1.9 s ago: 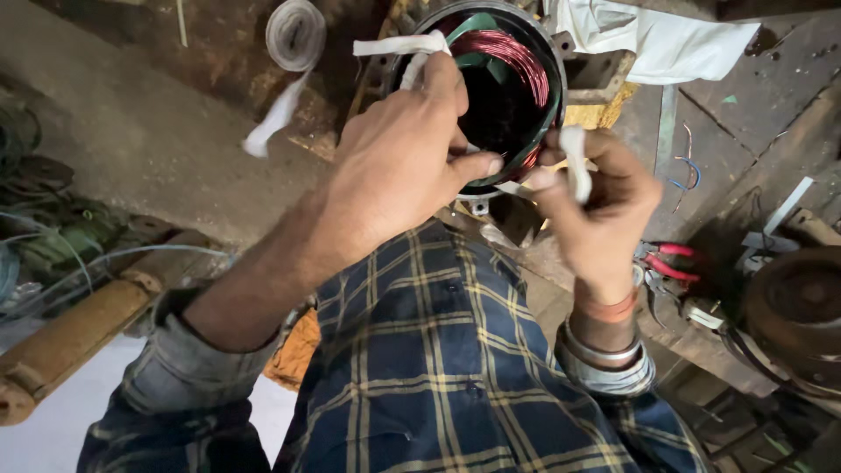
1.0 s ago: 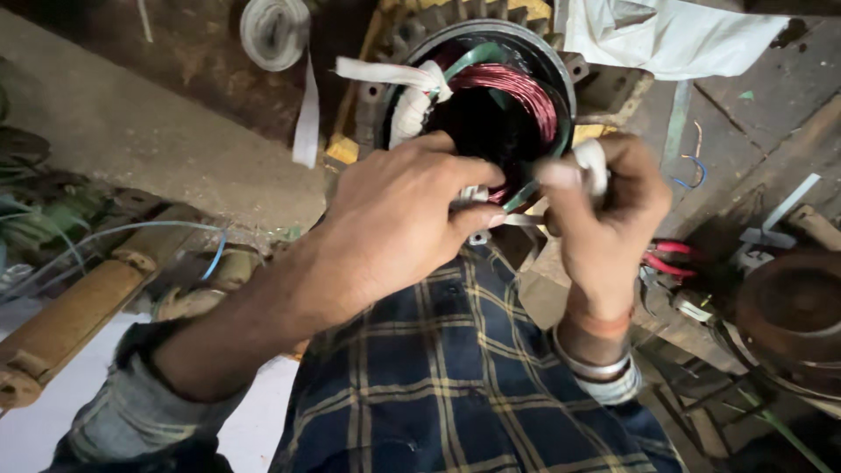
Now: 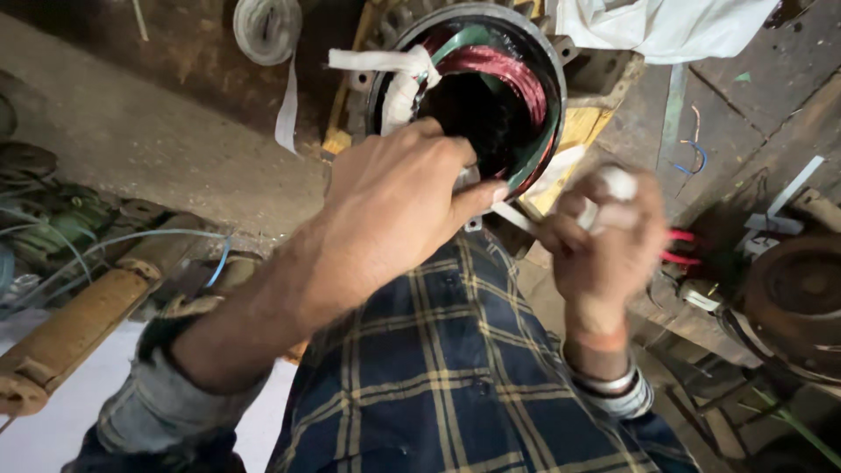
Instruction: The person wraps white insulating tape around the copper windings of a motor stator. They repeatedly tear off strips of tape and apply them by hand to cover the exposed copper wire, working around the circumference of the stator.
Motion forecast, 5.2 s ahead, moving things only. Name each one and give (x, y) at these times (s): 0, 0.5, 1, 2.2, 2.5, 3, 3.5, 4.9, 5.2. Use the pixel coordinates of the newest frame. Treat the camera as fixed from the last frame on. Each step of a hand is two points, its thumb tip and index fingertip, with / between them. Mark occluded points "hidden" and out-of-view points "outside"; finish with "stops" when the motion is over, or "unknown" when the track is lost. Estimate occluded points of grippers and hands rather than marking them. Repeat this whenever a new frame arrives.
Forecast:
white cloth tape strip: (523, 221) (536, 220) (567, 172) (549, 214) (537, 190) (532, 191) (525, 190) (465, 258) (483, 247)
motor stator with copper windings: (467, 102) (467, 102) (467, 102) (467, 102) (467, 102) (467, 102) (467, 102) (426, 73) (459, 99)
left hand: (507, 186)/(467, 165) (491, 179)/(463, 152) (485, 211)/(461, 172) (551, 265)/(518, 31) (625, 72)/outside unknown
right hand: (600, 185)/(614, 171) (619, 228)/(609, 236) (509, 188)/(552, 178) (500, 234)/(542, 216) (514, 202)/(531, 183) (562, 195)/(529, 165) (559, 190)/(528, 158) (495, 284)/(478, 279) (565, 308)/(535, 306)

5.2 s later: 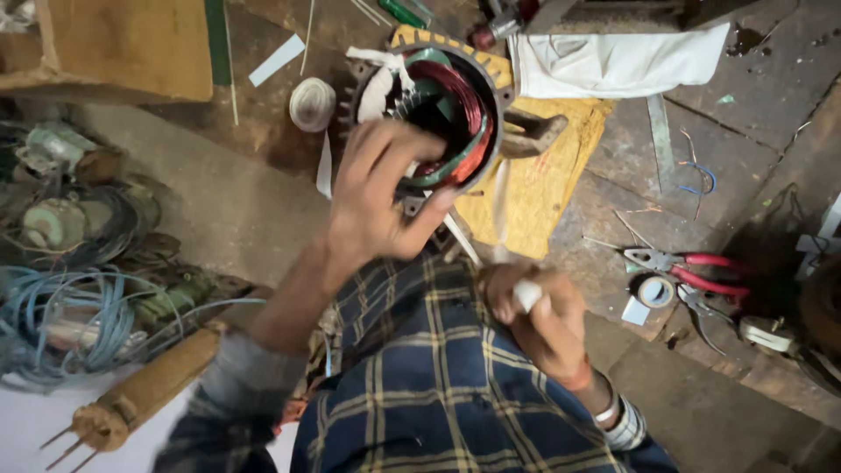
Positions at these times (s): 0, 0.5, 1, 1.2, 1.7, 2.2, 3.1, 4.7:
white cloth tape strip: (468, 247) (465, 310) (476, 282) (436, 227) (455, 240) (604, 310) (498, 333) (496, 249)
left hand: (463, 196)/(439, 149) (445, 245)/(451, 236) (436, 239)/(429, 230) (422, 243)/(429, 230) (434, 238)/(437, 233) (445, 285)/(446, 264) (389, 329)/(378, 315) (418, 302)/(409, 281)
right hand: (549, 300)/(524, 304) (492, 413)/(491, 406) (529, 263)/(529, 265) (471, 232)/(468, 201) (477, 252)/(476, 240) (729, 350)/(777, 307) (770, 384)/(775, 359) (799, 413)/(777, 370)

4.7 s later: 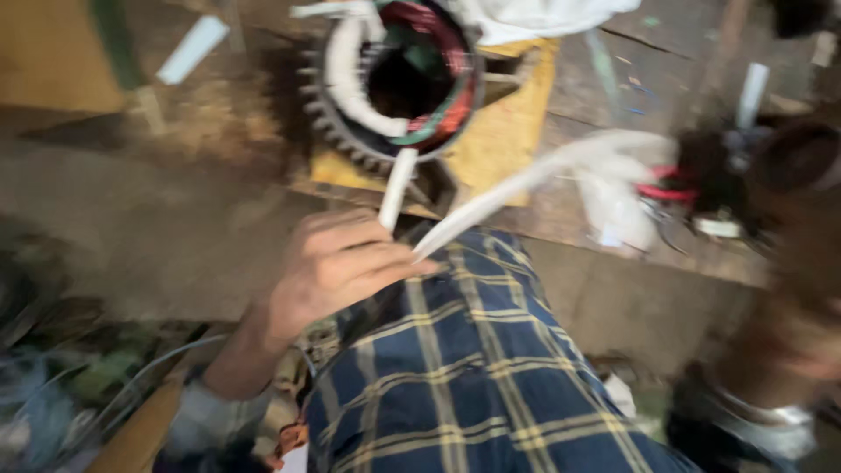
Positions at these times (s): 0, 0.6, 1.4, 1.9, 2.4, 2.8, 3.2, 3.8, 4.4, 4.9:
white cloth tape strip: (493, 200) (462, 242) (446, 346) (352, 304) (319, 275) (352, 331) (412, 256) (410, 246) (436, 319) (421, 211)
short red wire piece: hidden hidden (650, 267) (585, 299) (514, 335) (452, 365) (480, 324) (446, 304) (560, 186) hidden
left hand: (427, 273)/(412, 255) (427, 257)/(419, 234) (374, 425)/(352, 391) (395, 462)/(396, 427) (347, 378)/(327, 334) (342, 319)/(333, 286) (401, 302)/(396, 266) (390, 262)/(400, 235) (437, 355)/(434, 338) (547, 332)/(519, 247)
right hand: (825, 257)/(791, 229) (486, 262)/(484, 233) (567, 273)/(542, 288) (470, 330)/(461, 297) (449, 374)/(430, 359) (449, 253)/(416, 260) (465, 238)/(417, 225) (446, 290)/(425, 237) (578, 209)/(555, 205) (597, 225)/(579, 233)

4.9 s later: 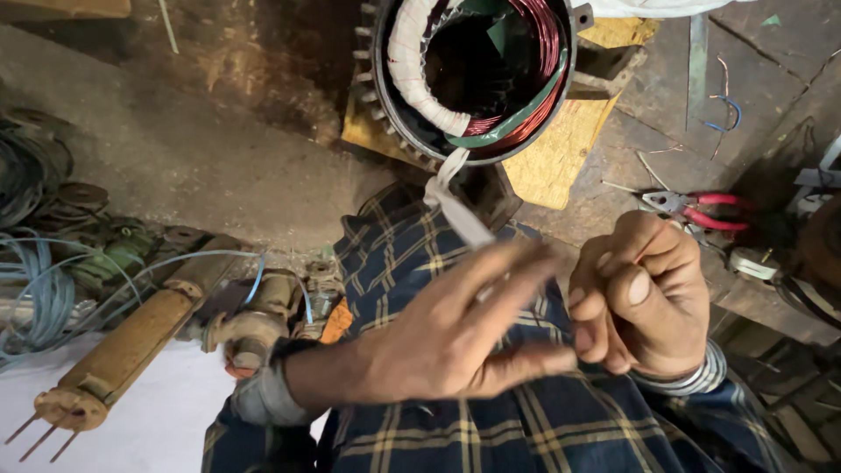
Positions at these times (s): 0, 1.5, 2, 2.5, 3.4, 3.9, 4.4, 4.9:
white cloth tape strip: (460, 217) (500, 290) hidden hidden (472, 184) (473, 143) (454, 146) (449, 126)
left hand: (568, 381)/(560, 284) (544, 376)/(531, 373) unknown
right hand: (649, 274)/(624, 275) (705, 274)/(686, 253) (710, 331)/(677, 285) (617, 243)/(592, 207) (466, 73)/(446, 52) (579, 197)/(554, 194) (602, 232)/(572, 230) (592, 239)/(564, 242)

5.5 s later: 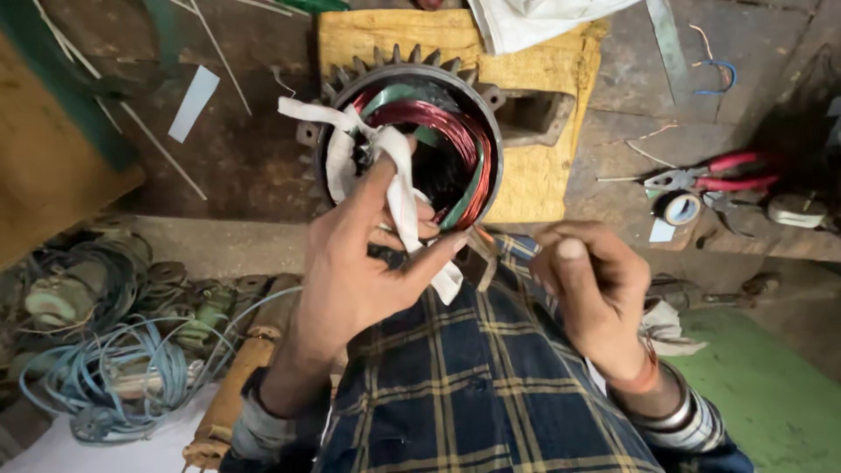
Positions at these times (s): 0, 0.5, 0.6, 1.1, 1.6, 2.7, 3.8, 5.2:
white cloth tape strip: (403, 204) (407, 205) (402, 202) (393, 208) (472, 208) (457, 238) (506, 209) (471, 187)
left hand: (456, 240)/(408, 144) (451, 228)/(413, 148) (449, 233)/(410, 146) (436, 297)/(404, 205) (489, 263)/(482, 211) (422, 300)/(381, 224) (483, 242)/(476, 231) (465, 241)/(449, 232)
right hand: (559, 248)/(538, 242) (467, 238)/(480, 258) (474, 257)/(485, 261) (542, 304)/(560, 327) (617, 316)/(601, 362) (559, 240)/(578, 210) (530, 244)/(524, 227) (465, 204)/(468, 183)

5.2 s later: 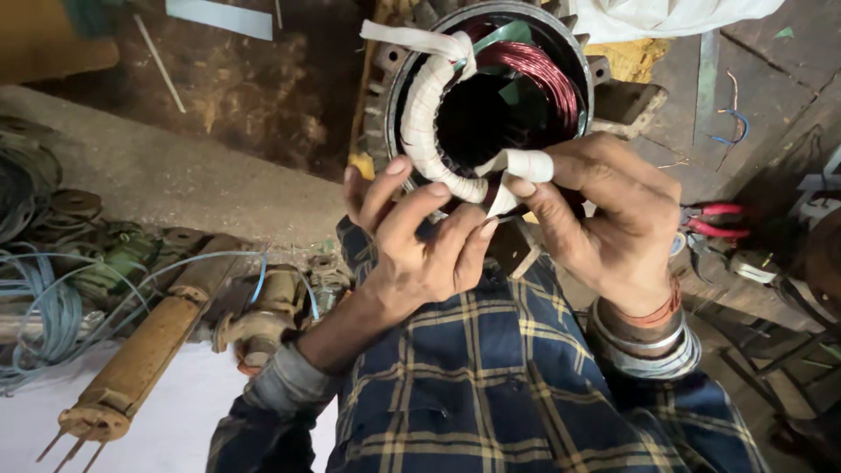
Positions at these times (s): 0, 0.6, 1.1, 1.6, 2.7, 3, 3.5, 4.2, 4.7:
white cloth tape strip: (523, 166) (503, 158) (495, 148) (461, 152) (462, 126) (587, 299) (523, 214) (499, 241) (566, 184)
motor stator with copper windings: (489, 105) (489, 105) (489, 105) (489, 105) (489, 105) (489, 105) (489, 105) (481, 92) (474, 64)
left hand: (495, 224)/(478, 211) (498, 221)/(495, 205) (484, 229)/(487, 195) (479, 235)/(473, 203) (486, 198)/(473, 157) (492, 193)/(479, 146) (499, 193)/(481, 154) (483, 181)/(465, 143) (538, 90)/(467, 97)
right hand: (517, 181)/(531, 158) (510, 180)/(522, 159) (512, 177)/(514, 147) (499, 189)/(489, 151) (514, 196)/(526, 193) (619, 349)/(612, 351) (531, 234)/(567, 190) (503, 279)/(514, 276) (599, 188)/(539, 208)

